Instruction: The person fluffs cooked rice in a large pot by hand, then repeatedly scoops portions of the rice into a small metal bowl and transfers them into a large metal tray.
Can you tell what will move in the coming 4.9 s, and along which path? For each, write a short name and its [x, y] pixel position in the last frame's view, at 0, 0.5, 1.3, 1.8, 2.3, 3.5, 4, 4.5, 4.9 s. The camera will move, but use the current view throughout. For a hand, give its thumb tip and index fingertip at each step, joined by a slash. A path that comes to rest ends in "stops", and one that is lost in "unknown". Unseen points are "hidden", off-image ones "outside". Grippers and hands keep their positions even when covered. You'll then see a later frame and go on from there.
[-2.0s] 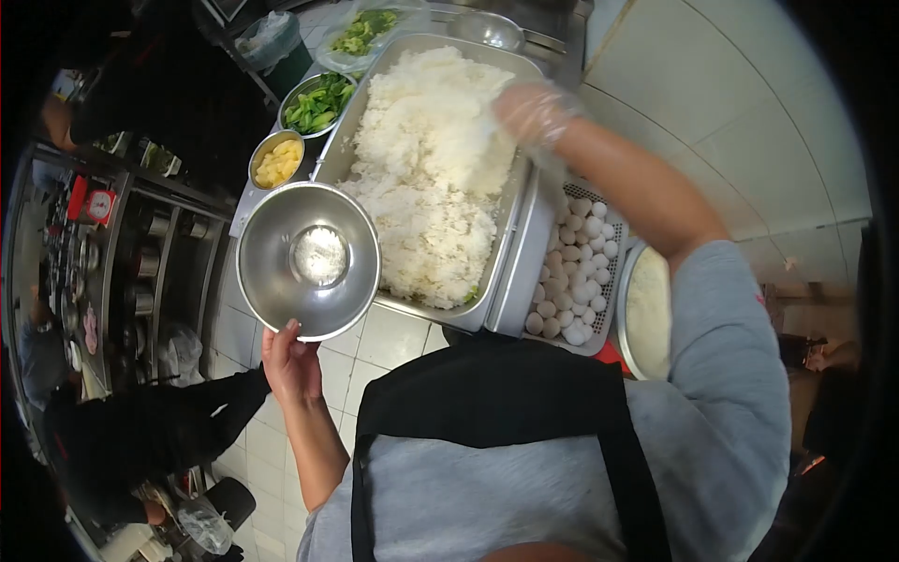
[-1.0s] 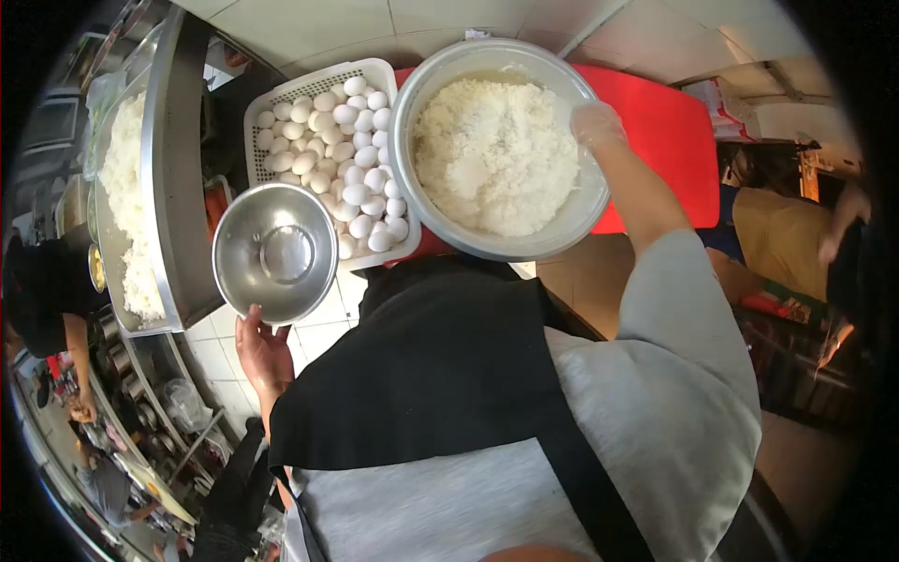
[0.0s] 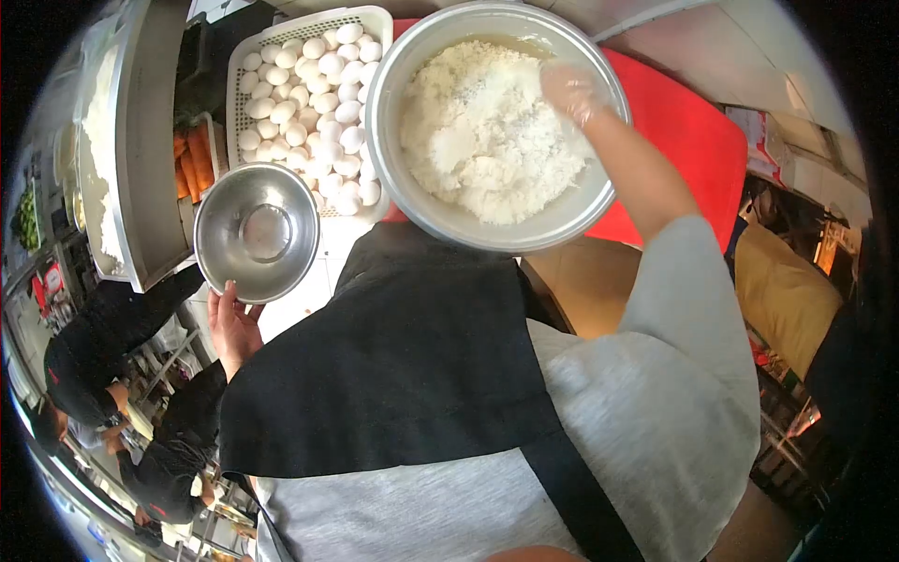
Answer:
small metal bowl: [257, 233] [259, 259] [279, 248] [371, 159] [339, 179] [370, 152] [407, 175] [309, 229] [285, 238]
white plastic rice paddle: hidden hidden hidden [495, 157] [530, 131] [461, 136] [408, 180] [526, 82] [494, 114]
left hand: [228, 285]/[226, 274] [239, 313]/[237, 302] [243, 293]/[249, 286] [337, 184]/[337, 179] [294, 218]/[301, 209] [334, 172]/[341, 167] [364, 195]/[372, 184] [276, 273]/[278, 257] [256, 288]/[259, 271]
right hand: [548, 84]/[550, 85] [483, 172]/[486, 167] [504, 196]/[503, 191] [511, 171]/[506, 142] [539, 142]/[531, 116] [477, 163]/[474, 124] [456, 192]/[445, 170] [502, 44]/[505, 43] [441, 92]/[442, 91]

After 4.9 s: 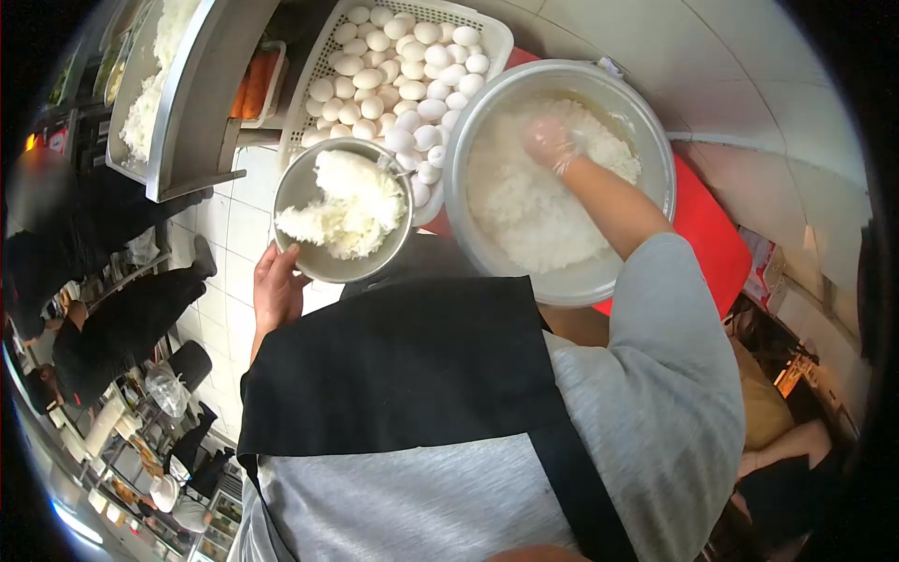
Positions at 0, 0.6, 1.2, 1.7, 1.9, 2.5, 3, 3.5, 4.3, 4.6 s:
small metal bowl: [343, 209] [371, 198] [520, 210] [500, 162] outside hidden hidden [59, 221] [62, 204] [66, 207]
white plastic rice paddle: [566, 174] [503, 203] [539, 214] [692, 269] [660, 251] [218, 30] [140, 17] outside [129, 38] [138, 56]
left hand: [293, 249]/[299, 232] [322, 222]/[329, 209] [472, 212]/[474, 213] [399, 180]/[409, 173] [140, 101]/[160, 81] unknown
right hand: [531, 134]/[531, 133] [516, 210]/[518, 204] [563, 251]/[568, 219] [645, 303]/[667, 262] [619, 293]/[643, 244] [238, 86]/[220, 22] [160, 0]/outside outside [126, 26]/[142, 12] [148, 32]/[157, 24]

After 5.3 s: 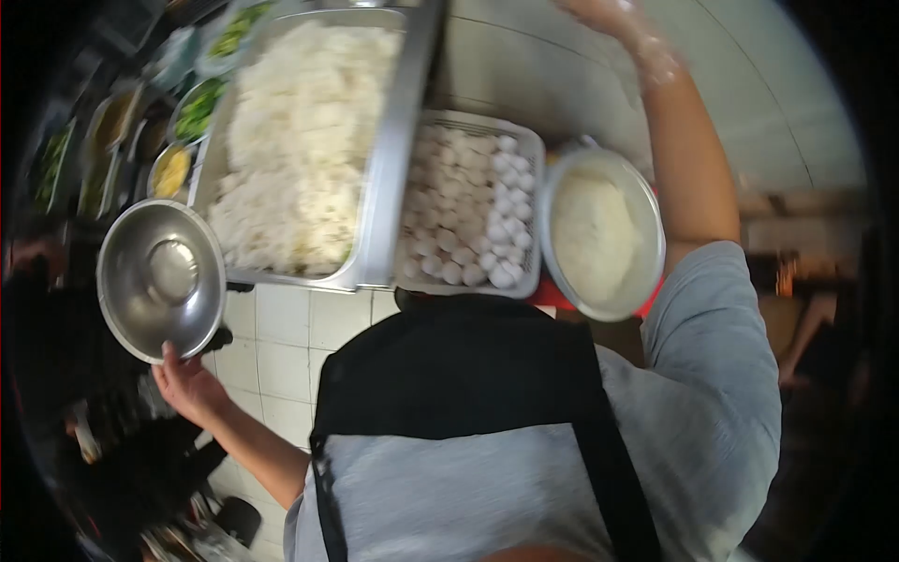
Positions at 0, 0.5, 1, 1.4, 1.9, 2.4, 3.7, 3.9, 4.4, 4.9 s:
small metal bowl: [162, 281] [455, 219] [570, 299] [565, 303] [570, 249] [569, 239] stops
large metal rice pot: [601, 233] [601, 233] [597, 240] [657, 261] [663, 261] [666, 261] [684, 263] [668, 262] stops
white plastic rice paddle: [573, 198] [675, 247] [666, 241] [704, 277] hidden hidden [704, 300] [690, 267] [673, 241] [665, 250]
left hand: [163, 347]/[159, 336] [424, 284]/[410, 262] [560, 313]/[552, 311] [554, 317]/[550, 323] [566, 272]/[559, 278] [528, 255]/[515, 246] [601, 192]/[610, 162] [640, 265]/[630, 240] [643, 269]/[626, 248] [639, 261]/[630, 237]
right hand: [548, 6]/outside [668, 256]/[672, 259] [662, 251]/[664, 255] [701, 283]/[696, 287] [690, 316]/[688, 317] [694, 331]/[691, 332] [709, 316]/[707, 315] [698, 280]/[697, 280] [675, 238]/[673, 237] [675, 255]/[673, 256]

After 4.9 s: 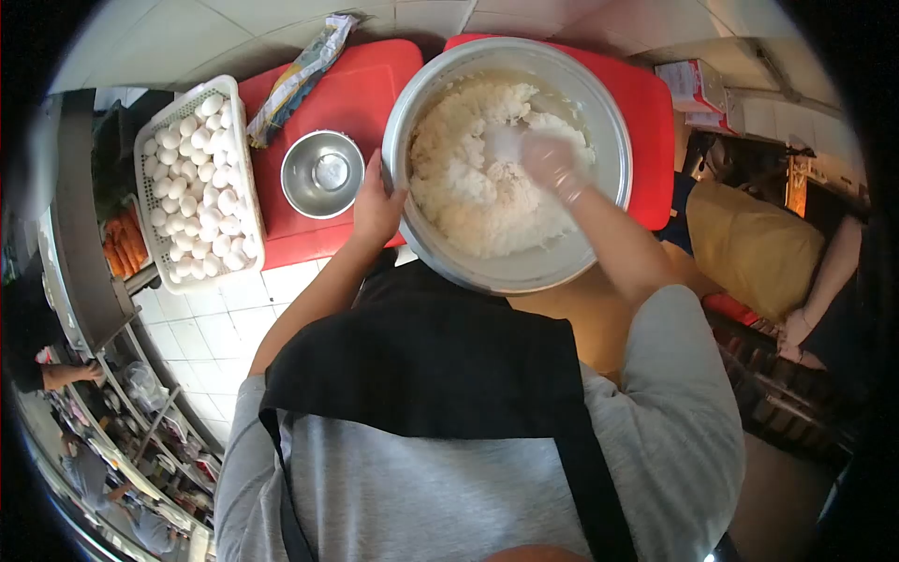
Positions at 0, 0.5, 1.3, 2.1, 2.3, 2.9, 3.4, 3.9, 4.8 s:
large metal rice pot: [507, 164] [503, 164] [503, 168] [475, 168] [471, 170] [503, 169] [505, 178] [502, 180] [496, 180]
white plastic rice paddle: [508, 143] hidden hidden [578, 178] [566, 178] [535, 177] [569, 197] [551, 182] [517, 157]
left hand: [404, 187]/[376, 152] [402, 181]/[373, 138] [404, 161]/[377, 136] [369, 187]/[357, 185] [365, 176]/[353, 175] [404, 210]/[389, 204] [409, 188]/[387, 173] [406, 143]/[395, 114] [404, 145]/[395, 115]
right hand: [531, 151]/[532, 151] [449, 139]/[452, 136] [465, 179]/[454, 172] [586, 180]/[582, 183] [558, 138]/[558, 137] [548, 193]/[546, 183] [570, 218]/[571, 218] [562, 140]/[564, 142] [517, 134]/[518, 130]

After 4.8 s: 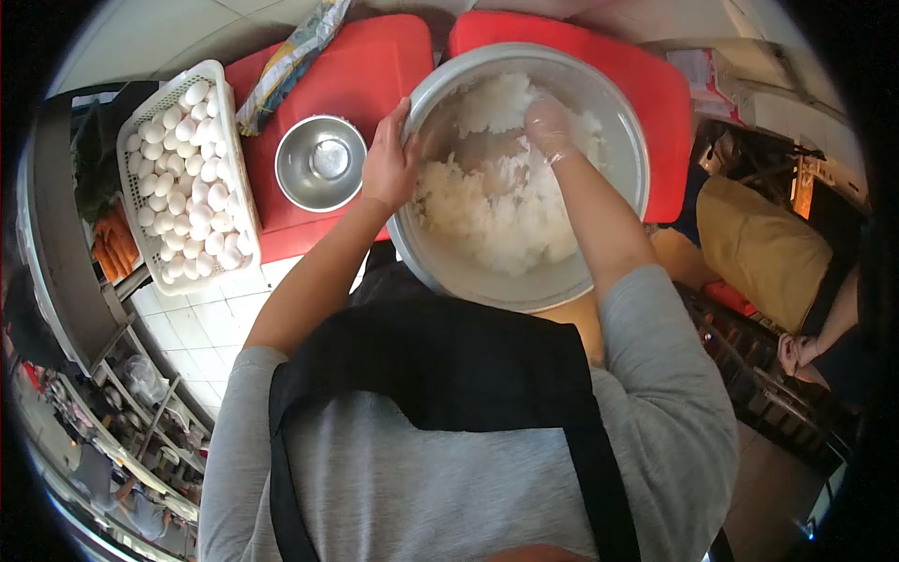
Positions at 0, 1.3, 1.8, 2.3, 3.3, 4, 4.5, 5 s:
large metal rice pot: [517, 176] [516, 183] [519, 186] [511, 186] [563, 184] [563, 193] stops
white plastic rice paddle: [534, 146] [565, 147] [510, 149] [602, 219] hidden [534, 195] [518, 179] [546, 207]
left hand: [416, 136]/[405, 101] [422, 134]/[411, 100] [424, 134]/[415, 99] [398, 192]/[369, 172] [472, 127]/[451, 107] stops
right hand: [534, 121]/[535, 116] [541, 155]/[542, 156] [509, 150]/[508, 144] [605, 217]/[607, 213] [526, 190]/[528, 189] [561, 201]/[563, 193] [551, 177]/[549, 175] [489, 183]/[493, 185]

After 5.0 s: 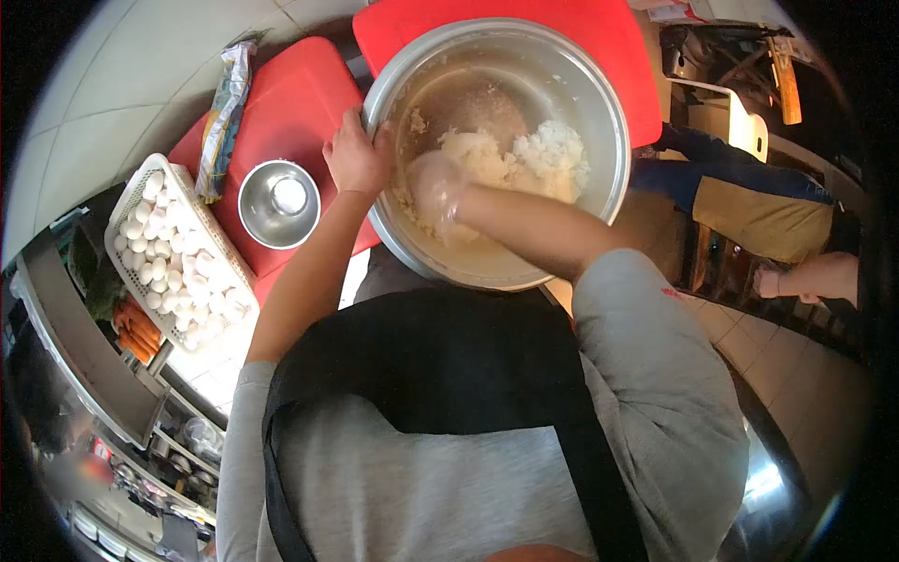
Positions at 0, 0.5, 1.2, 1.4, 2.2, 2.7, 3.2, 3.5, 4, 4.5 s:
large metal rice pot: [496, 155] [470, 141] [488, 148] [488, 152] [490, 145] [487, 149] [483, 153] [488, 156] stops
white plastic rice paddle: [494, 172] [533, 197] [468, 146] [545, 117] [463, 147] [477, 89] [549, 142] [484, 160] [496, 142] [510, 114]
left hand: [386, 126]/[361, 111] [347, 165]/[322, 161] [369, 164]/[353, 159] [375, 189]/[361, 187] [370, 154]/[351, 152] [370, 156]/[352, 152] [370, 156]/[351, 155] stops
right hand: [432, 167]/[439, 167] [567, 221]/[553, 202] [476, 115]/[483, 118] [553, 96]/[546, 95] [482, 119]/[478, 117] [460, 91]/[467, 90] [551, 112]/[554, 109] [502, 132]/[502, 138] [526, 135]/[521, 125] [507, 111]/[515, 104]

